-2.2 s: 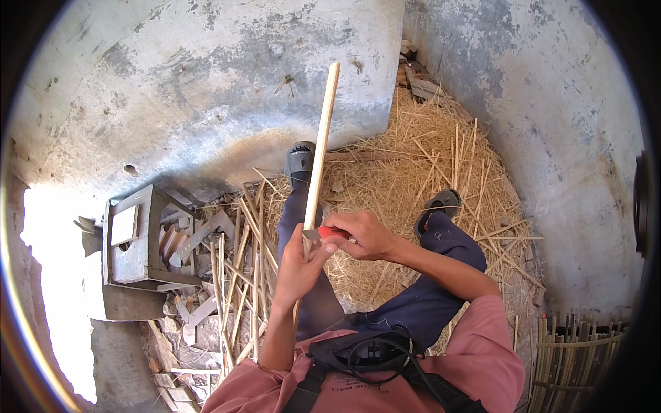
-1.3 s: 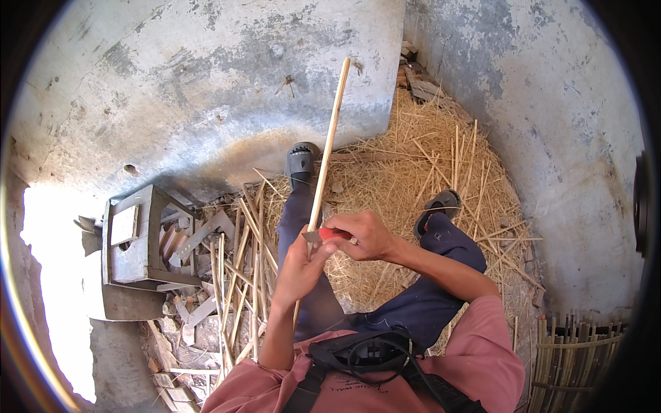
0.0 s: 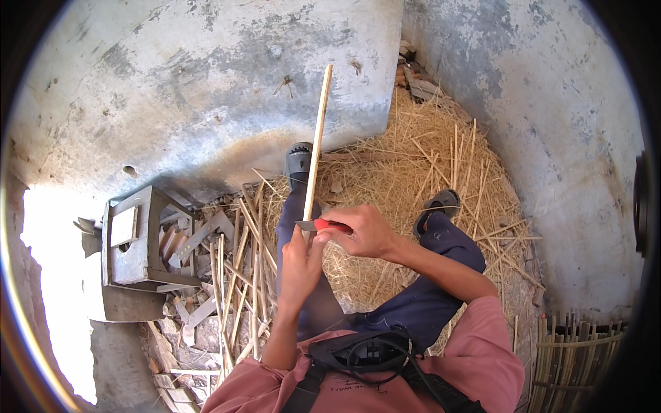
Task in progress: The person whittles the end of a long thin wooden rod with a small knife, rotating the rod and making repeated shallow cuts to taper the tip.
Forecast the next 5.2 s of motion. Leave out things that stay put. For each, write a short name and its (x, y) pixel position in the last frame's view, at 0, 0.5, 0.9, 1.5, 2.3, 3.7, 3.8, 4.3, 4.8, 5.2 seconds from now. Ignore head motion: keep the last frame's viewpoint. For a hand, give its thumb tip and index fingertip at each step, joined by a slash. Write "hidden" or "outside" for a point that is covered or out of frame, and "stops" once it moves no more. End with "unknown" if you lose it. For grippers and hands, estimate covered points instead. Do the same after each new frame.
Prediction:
long thin bamboo rod: (311, 194) (310, 191) (312, 192) (335, 225) (322, 197) (319, 195) (322, 208) (325, 218) (329, 231) (315, 219)
red utility knife: (325, 225) (324, 218) (330, 204) (388, 128) (334, 227) (332, 212) (348, 179) (357, 155) (401, 142) (391, 197)
left hand: (325, 232)/(317, 228) (322, 225)/(316, 223) (320, 225)/(315, 231) (331, 258)/(323, 263) (333, 237)/(319, 241) (329, 226)/(315, 238) (332, 236)/(319, 247) (332, 249)/(319, 259) (331, 265)/(319, 272) (319, 248)/(319, 255)
right hand: (322, 237)/(326, 223) (321, 227)/(324, 216) (326, 213)/(330, 201) (386, 125)/(388, 123) (332, 237)/(335, 225) (333, 209)/(338, 202) (340, 191)/(345, 183) (351, 159)/(355, 155) (396, 145)/(405, 149) (387, 202)/(395, 196)

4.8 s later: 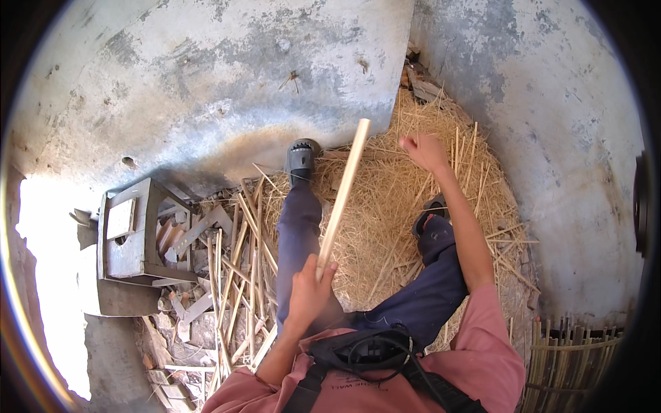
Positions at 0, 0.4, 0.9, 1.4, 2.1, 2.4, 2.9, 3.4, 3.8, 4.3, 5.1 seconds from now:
long thin bamboo rod: (333, 229) (319, 217) (320, 199) (323, 196) (319, 197) (318, 194) (318, 193) (319, 194) (319, 193) (319, 193) (323, 203)
red utility knife: (405, 142) (394, 196) (352, 195) (332, 227) (331, 222) (329, 221) (331, 212) (332, 220) (331, 223) (330, 220) (350, 179)
left hand: (335, 264)/(321, 270) (323, 246)/(322, 254) (333, 240)/(326, 236) (334, 235)/(328, 230) (331, 228)/(320, 229) (328, 229)/(318, 228) (326, 222)/(319, 225) (334, 231)/(324, 228) (335, 228)/(329, 224) (334, 228)/(328, 223) (334, 231)/(328, 241)
right hand: (400, 145)/(409, 149) (389, 202)/(397, 196) (351, 204)/(350, 195) (332, 237)/(331, 223) (331, 232)/(332, 222) (329, 232)/(329, 220) (330, 222)/(331, 210) (333, 231)/(335, 220) (331, 231)/(332, 221) (331, 230)/(333, 218) (348, 187)/(351, 181)

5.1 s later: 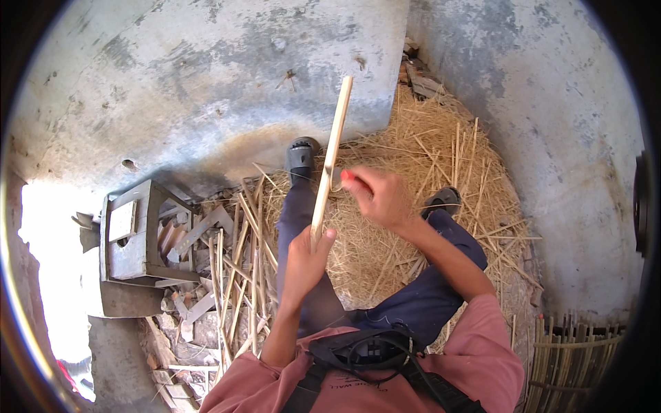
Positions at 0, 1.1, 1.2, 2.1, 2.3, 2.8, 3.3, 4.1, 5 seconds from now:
long thin bamboo rod: (321, 201) (330, 228) (329, 226) (349, 217) (347, 217) (325, 199) stops
red utility knife: (348, 177) (400, 151) (395, 152) (395, 168) (395, 168) (346, 219) (337, 230) stops
left hand: (332, 230)/(327, 240) (327, 256)/(325, 270) (324, 251)/(324, 265) (329, 237)/(351, 251) (333, 240)/(343, 241) (339, 247)/(317, 220) (340, 237)/(328, 214) (341, 238)/(329, 217) (338, 232)/(333, 218)
right hand: (346, 185)/(349, 179) (395, 152)/(400, 148) (391, 154)/(394, 152) (375, 164)/(371, 167) (377, 162)/(370, 164) (341, 231)/(345, 220) (332, 242)/(336, 229) (337, 239)/(332, 227) (330, 238)/(328, 219)

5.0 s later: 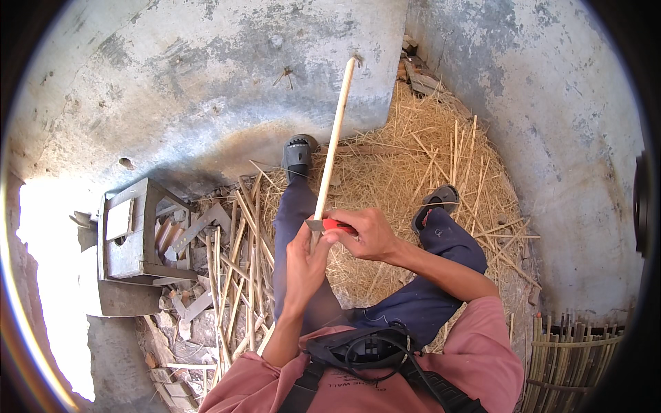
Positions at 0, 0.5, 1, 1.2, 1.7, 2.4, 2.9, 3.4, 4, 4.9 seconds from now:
long thin bamboo rod: (323, 193) (324, 193) (321, 191) (321, 190) (321, 190) (323, 190) (322, 190) (319, 191) (321, 190) (338, 202)
red utility knife: (333, 224) (333, 220) (332, 222) (332, 222) (332, 220) (333, 218) (332, 215) (332, 212) (331, 212) (378, 147)
left hand: (335, 231)/(330, 216) (331, 228)/(331, 221) (334, 229)/(325, 214) (333, 229)/(327, 214) (332, 227)/(329, 219) (331, 227)/(329, 218) (329, 224)/(328, 218) (327, 221)/(324, 218) (327, 221)/(322, 222) (347, 234)/(331, 245)
right hand: (327, 237)/(324, 217) (326, 232)/(332, 220) (329, 235)/(333, 222) (328, 233)/(329, 221) (324, 233)/(330, 218) (325, 229)/(335, 218) (326, 226)/(336, 218) (328, 222)/(336, 213) (327, 222)/(332, 211) (374, 154)/(376, 153)

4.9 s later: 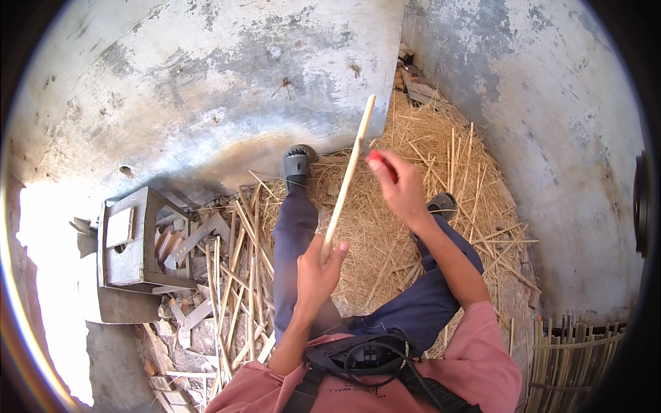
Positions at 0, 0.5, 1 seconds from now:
long thin bamboo rod: (337, 212) (333, 208) (321, 206)
red utility knife: (376, 157) (344, 215) (329, 235)
left hand: (345, 243)/(330, 254) (333, 241)/(329, 239) (331, 241)/(315, 230)
right hand: (372, 164)/(373, 163) (344, 224)/(345, 216) (328, 244)/(328, 233)

